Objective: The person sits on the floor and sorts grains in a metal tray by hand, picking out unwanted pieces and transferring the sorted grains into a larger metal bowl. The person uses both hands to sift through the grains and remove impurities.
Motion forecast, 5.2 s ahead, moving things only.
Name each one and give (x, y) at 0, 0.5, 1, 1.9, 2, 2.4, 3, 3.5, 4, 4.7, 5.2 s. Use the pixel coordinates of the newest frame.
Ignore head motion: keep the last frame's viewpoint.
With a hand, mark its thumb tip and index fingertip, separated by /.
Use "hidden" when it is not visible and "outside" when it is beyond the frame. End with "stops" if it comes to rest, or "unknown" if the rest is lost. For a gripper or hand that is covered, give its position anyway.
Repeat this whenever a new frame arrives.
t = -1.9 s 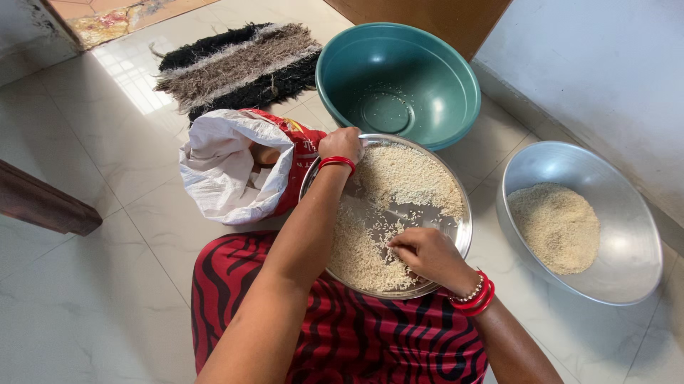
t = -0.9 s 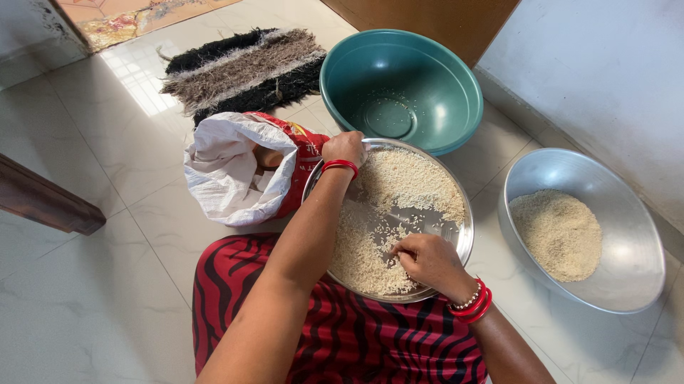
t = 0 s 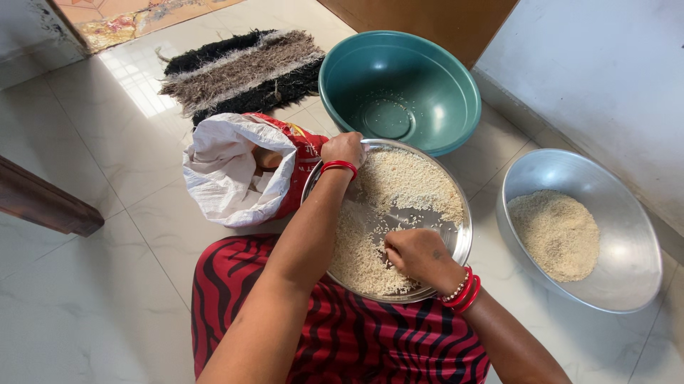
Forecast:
right hand: (389, 248)/(395, 252) (387, 247)/(393, 252) (468, 175)/(464, 167) (418, 249)/(408, 247) (421, 249)/(410, 245) (421, 247)/(415, 248) (409, 242)/(414, 245) (423, 210)/(423, 210) (440, 212)/(433, 209) (440, 250)/(423, 239) (427, 258)/(422, 237)

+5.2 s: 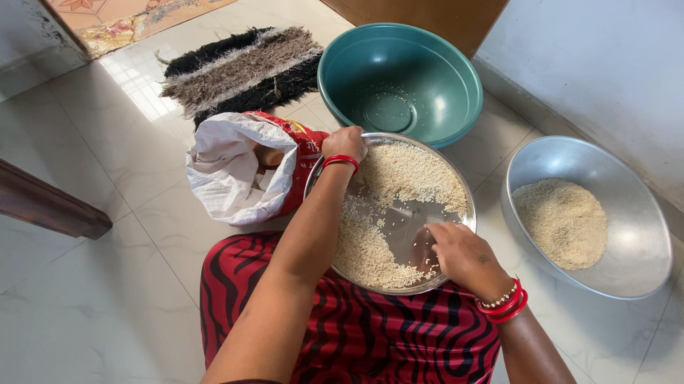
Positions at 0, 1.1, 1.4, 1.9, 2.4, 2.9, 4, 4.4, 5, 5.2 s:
right hand: (432, 247)/(427, 227) (412, 227)/(392, 212) (459, 208)/(447, 189) (448, 216)/(427, 204) (428, 221)/(424, 219) (424, 226)/(417, 227) (408, 219)/(417, 221) stops

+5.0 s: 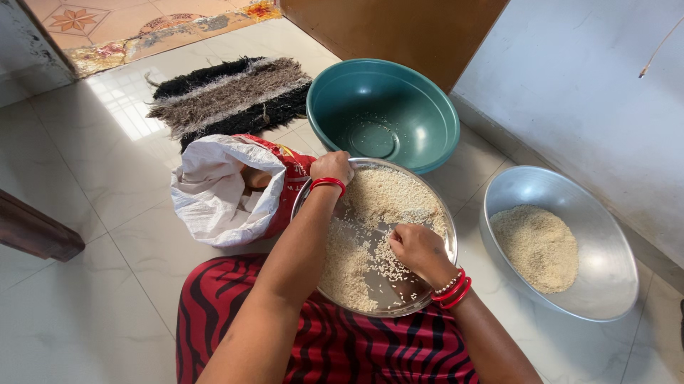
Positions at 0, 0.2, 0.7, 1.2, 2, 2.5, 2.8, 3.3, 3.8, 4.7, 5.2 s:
right hand: (391, 239)/(398, 245) (391, 240)/(400, 245) (393, 241)/(401, 244) (431, 171)/(435, 168) (412, 256)/(409, 257) (403, 253)/(409, 254) (449, 184)/(449, 171) (443, 245)/(431, 237) (439, 249)/(425, 247) (433, 261)/(426, 262) (434, 253)/(427, 251)

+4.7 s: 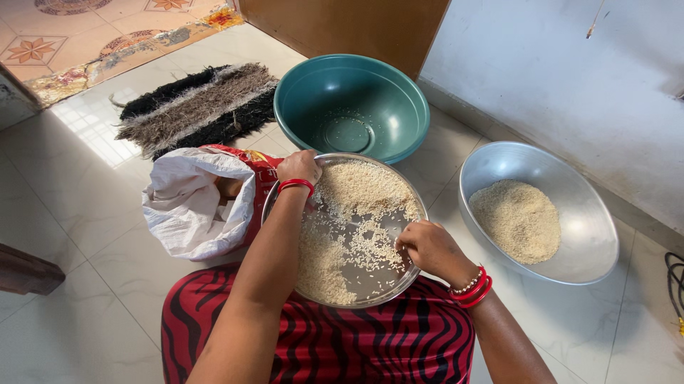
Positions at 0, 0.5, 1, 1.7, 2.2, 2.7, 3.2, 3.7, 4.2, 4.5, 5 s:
right hand: (408, 247)/(402, 249) (408, 238)/(401, 238) (389, 253)/(371, 247) (396, 223)/(382, 217) (387, 220)/(383, 222) (377, 220)/(383, 219) (395, 199)/(392, 201) (383, 215)/(384, 215) (392, 173)/(391, 172) (383, 215)/(384, 215) (384, 218)/(386, 218)

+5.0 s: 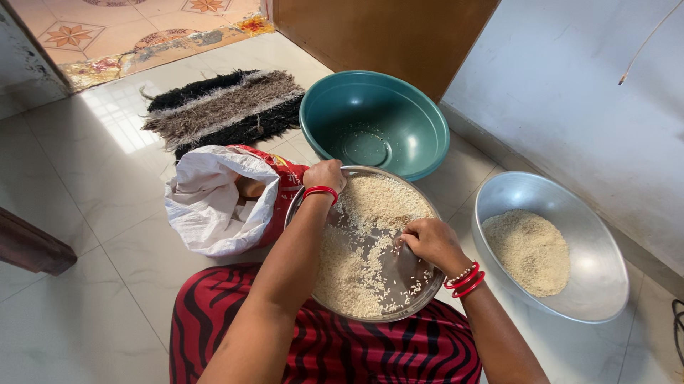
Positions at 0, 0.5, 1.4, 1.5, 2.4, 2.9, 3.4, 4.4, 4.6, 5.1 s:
right hand: (402, 237)/(404, 237) (431, 182)/(430, 174) (405, 239)/(395, 242) (404, 240)/(396, 243) (397, 249)/(405, 245) (418, 202)/(407, 199) (418, 241)/(406, 237) (393, 269)/(378, 272) (380, 280)/(365, 279) (382, 281)/(375, 283)

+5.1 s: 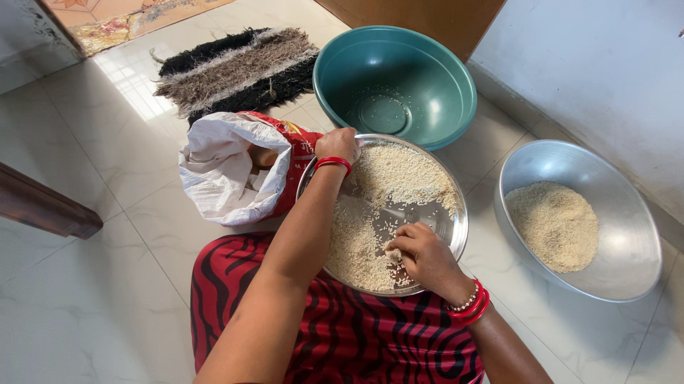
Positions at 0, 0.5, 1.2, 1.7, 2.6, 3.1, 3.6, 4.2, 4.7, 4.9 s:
round steel tray of grains: (383, 215) (382, 215) (383, 214) (383, 214) (380, 214) (382, 213) (380, 214) (377, 214) (361, 218) (358, 219)
left hand: (361, 141)/(352, 142) (360, 141)/(353, 142) (361, 141)/(353, 142) (360, 140)/(352, 141) (359, 138)/(351, 140) (359, 136)/(352, 138) (359, 137)/(351, 138) (357, 143)/(349, 143) (357, 148)/(356, 134) (365, 152)/(367, 129)
right hand: (399, 250)/(392, 252) (396, 253)/(394, 252) (403, 250)/(399, 253) (399, 247)/(396, 250) (421, 202)/(424, 172) (421, 221)/(419, 195) (433, 230)/(426, 208) (448, 206)/(444, 200) (429, 220)/(427, 221) (427, 222)/(426, 214)

